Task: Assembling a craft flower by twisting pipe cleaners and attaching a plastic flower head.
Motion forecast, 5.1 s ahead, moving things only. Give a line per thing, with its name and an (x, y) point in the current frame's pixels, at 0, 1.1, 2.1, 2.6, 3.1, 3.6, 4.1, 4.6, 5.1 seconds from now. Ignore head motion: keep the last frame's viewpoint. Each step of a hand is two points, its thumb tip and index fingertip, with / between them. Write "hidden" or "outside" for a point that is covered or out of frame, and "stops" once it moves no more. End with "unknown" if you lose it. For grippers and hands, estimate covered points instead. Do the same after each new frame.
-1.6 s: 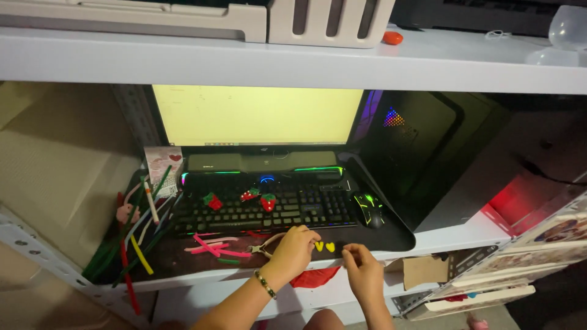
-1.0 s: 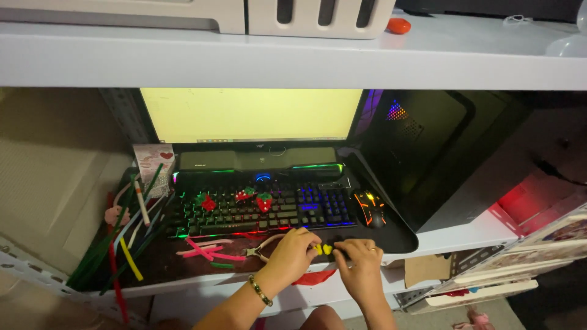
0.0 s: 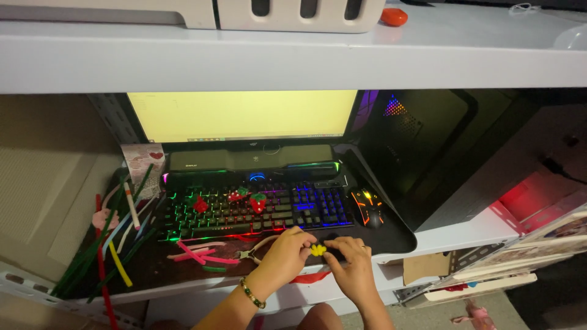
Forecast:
yellow pipe cleaner: (120, 265) (140, 250) (178, 227) (223, 315) (235, 310) (241, 303) (249, 307) (257, 307) (260, 313)
small yellow pipe cleaner petal: (316, 249) (266, 312) stops
small yellow pipe cleaner petal: (322, 249) (281, 308) stops
left hand: (306, 250)/(313, 244) (154, 263)/(136, 259) (148, 267)/(154, 248) outside/(223, 323) (222, 329)/(229, 325) (230, 328)/(233, 325) (239, 325)/(240, 321) (247, 328)/(249, 324) (253, 329)/(257, 325)
right hand: (326, 258)/(325, 245) (362, 253)/(365, 253) (264, 298)/(263, 288) (229, 317)/(223, 310) (246, 297)/(240, 297) (251, 293)/(245, 290) (260, 295)/(250, 316) (256, 306)/(241, 290) (259, 316)/(253, 323)

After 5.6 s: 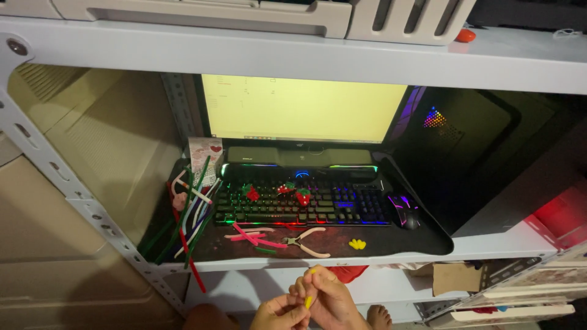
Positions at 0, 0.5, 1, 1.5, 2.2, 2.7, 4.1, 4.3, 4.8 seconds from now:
yellow pipe cleaner: (309, 295) (291, 280) (287, 289) (279, 288) (272, 272) (280, 278) (282, 283) stops
pink-handled pliers: (303, 243) (303, 243) (303, 243) (297, 241) (308, 240) (294, 284) (297, 291) (298, 291) (296, 286)
left hand: (303, 310)/(306, 306) (290, 301)/(290, 297) (285, 287)/(288, 280) (275, 285)/(280, 281) (267, 267)/(272, 264) (276, 273)/(282, 266) (280, 295)/(280, 290) stops
right hand: (315, 275)/(308, 281) (291, 287)/(289, 276) (293, 289)/(291, 275) (298, 263)/(298, 248) (314, 250)/(317, 249) (305, 292)/(301, 294) (306, 299)/(308, 299) (306, 299)/(310, 299) (300, 299)/(305, 305)

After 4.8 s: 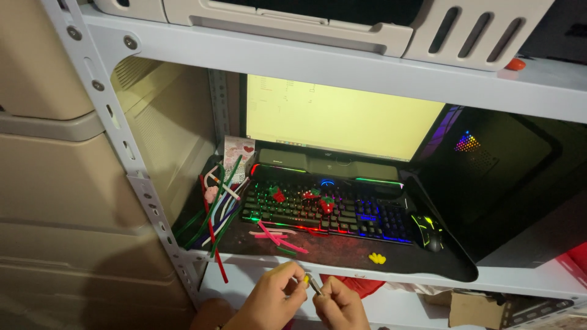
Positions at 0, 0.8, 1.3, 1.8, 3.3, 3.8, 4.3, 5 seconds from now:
right hand: (321, 300)/(325, 306) (323, 296)/(327, 299) (323, 293)/(311, 295) (318, 292)/(309, 297) (325, 300)/(308, 298) (324, 300)/(312, 304) (324, 299)/(311, 299) (319, 304)/(324, 301)

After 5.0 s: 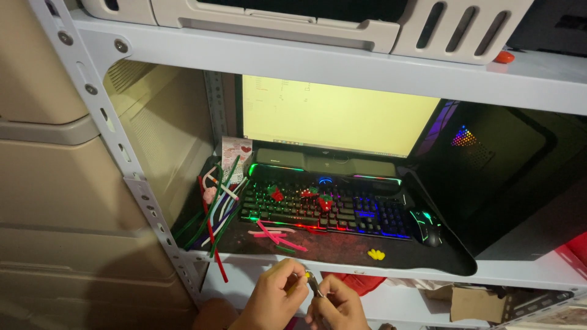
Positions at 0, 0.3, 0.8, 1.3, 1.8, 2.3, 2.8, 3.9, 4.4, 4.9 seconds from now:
yellow pipe cleaner: (305, 276) (303, 274) (305, 274) (305, 274) (303, 276) (306, 276) (306, 276) (215, 246) (258, 258) (305, 272)
pink-handled pliers: (316, 288) (315, 286) (315, 285) (314, 283) (315, 285) (314, 286) (311, 291) (215, 228) stops
left hand: (302, 285)/(302, 281) (300, 284)/(298, 281) (302, 283)/(300, 280) (302, 281)/(301, 279) (302, 283)/(301, 278) (303, 284)/(302, 279) (298, 283)/(300, 278) (211, 250)/(217, 246) unknown
right hand: (318, 301)/(324, 298) (316, 296)/(321, 304) (317, 295)/(324, 301) (315, 292)/(323, 303) (312, 293)/(317, 303) (311, 300)/(316, 304) (313, 304)/(298, 297) (227, 231)/(225, 230) unknown

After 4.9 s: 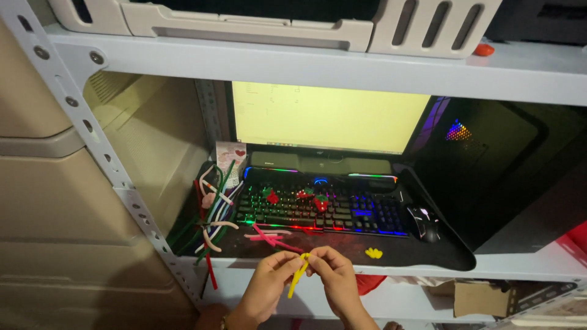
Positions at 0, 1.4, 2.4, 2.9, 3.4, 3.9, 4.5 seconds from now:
yellow pipe cleaner: (299, 272) (295, 271) (300, 275) (307, 268) (317, 258) (318, 276) (314, 285)
left hand: (295, 311)/(301, 307) (296, 260)/(301, 256) (294, 279)/(297, 273) (260, 239)/(260, 235) (304, 277)/(304, 263) (302, 279)/(308, 274) (305, 285)/(312, 270)
right hand: (306, 315)/(303, 314) (307, 261)/(304, 263) (306, 284)/(305, 282) (310, 264)/(308, 259) (322, 257)/(319, 254) (325, 273)/(319, 275) (317, 290)/(317, 285)

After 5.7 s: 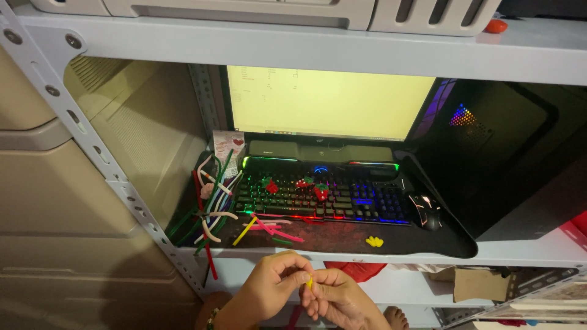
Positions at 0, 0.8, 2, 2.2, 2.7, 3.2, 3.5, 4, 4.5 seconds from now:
yellow pipe cleaner: (310, 283) (312, 278) (316, 276) (316, 276) (316, 277) (317, 279) (318, 275) stops
left hand: (305, 279)/(310, 278) (307, 275)/(315, 261) (307, 270)/(303, 252) (306, 270)/(303, 253) (308, 271)/(305, 256) (310, 275)/(308, 257) (311, 271)/(308, 253) (309, 271)/(308, 251) (311, 277)/(314, 244)
right hand: (313, 283)/(306, 290) (315, 282)/(310, 279) (322, 279)/(322, 275) (324, 279)/(319, 274) (330, 274)/(323, 277) (323, 280)/(324, 278) (320, 289)/(310, 281) (324, 277)/(317, 275) (326, 274)/(318, 269)

